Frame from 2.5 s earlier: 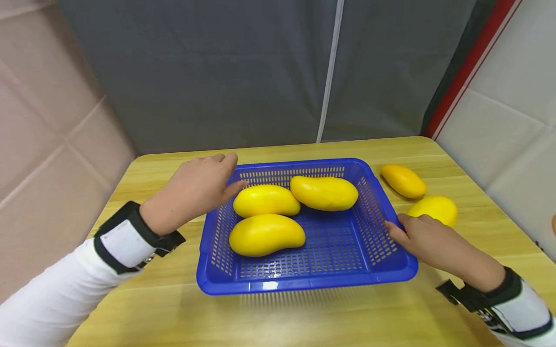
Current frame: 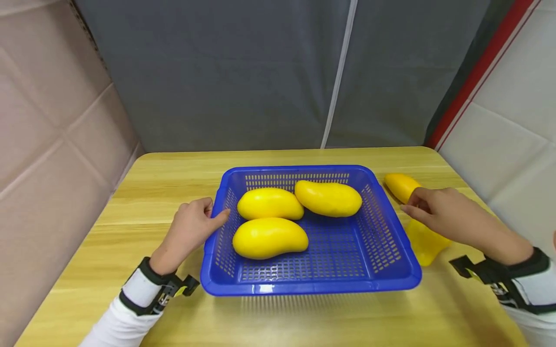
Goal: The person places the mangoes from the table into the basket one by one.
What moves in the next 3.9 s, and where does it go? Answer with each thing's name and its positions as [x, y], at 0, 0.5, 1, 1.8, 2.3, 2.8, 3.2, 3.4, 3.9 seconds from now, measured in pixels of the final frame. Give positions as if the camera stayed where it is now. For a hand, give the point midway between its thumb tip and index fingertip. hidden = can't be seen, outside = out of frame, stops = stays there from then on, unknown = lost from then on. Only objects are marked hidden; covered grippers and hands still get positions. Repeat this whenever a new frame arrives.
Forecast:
small orange-yellow mango: [403, 187] [403, 187] [403, 187] [403, 187] [406, 191] [403, 191] [402, 190] [405, 182] [399, 165]
right hand: [410, 213] [413, 184] [412, 176] [412, 179] [409, 182] [402, 183] [399, 182] [401, 175] [397, 158]

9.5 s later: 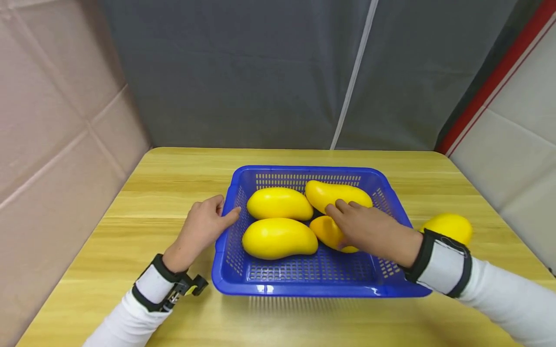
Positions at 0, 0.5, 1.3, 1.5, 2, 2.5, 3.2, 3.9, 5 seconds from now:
large yellow mango: [449, 230] [449, 230] [449, 230] [449, 230] [440, 241] [439, 242] [447, 231] [455, 219] [382, 218]
right hand: [335, 236] [380, 206] [447, 199] [450, 205] [453, 226] [447, 234] unknown

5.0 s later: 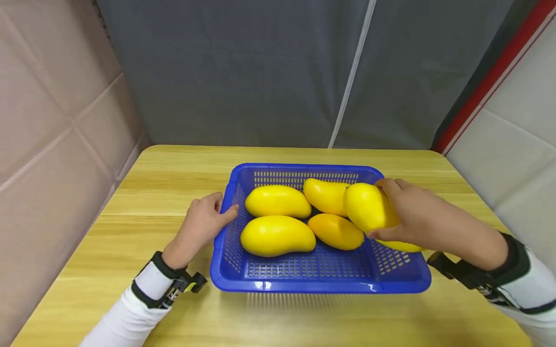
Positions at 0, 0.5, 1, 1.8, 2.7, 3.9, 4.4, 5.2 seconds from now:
large yellow mango: [378, 217] [349, 225] [323, 237] [296, 247] [284, 256] [276, 261] [273, 260] [272, 262]
right hand: [373, 212] [344, 221] [317, 233] [292, 245] [276, 245] [270, 261] [265, 261] [264, 264]

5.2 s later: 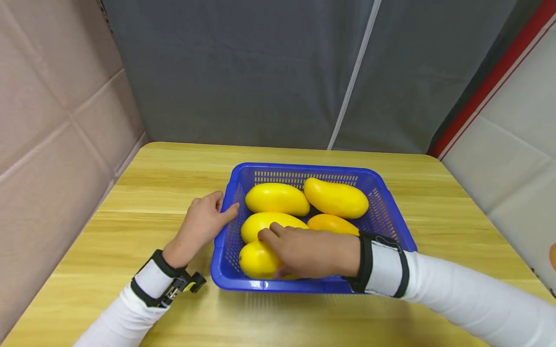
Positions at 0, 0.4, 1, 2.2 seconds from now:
right hand: [265, 262] [262, 260] [257, 263] [293, 236]

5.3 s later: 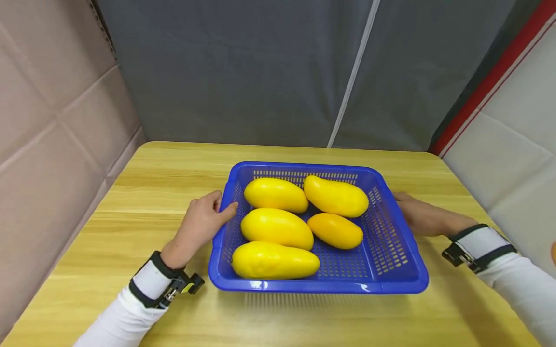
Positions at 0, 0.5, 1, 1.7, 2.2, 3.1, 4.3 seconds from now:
small orange-yellow mango: hidden [413, 212] [429, 192] [406, 191] [382, 211] [354, 235] [343, 254]
right hand: [380, 223] [410, 218] [428, 198] [407, 198] [383, 217] [353, 240] [345, 260]

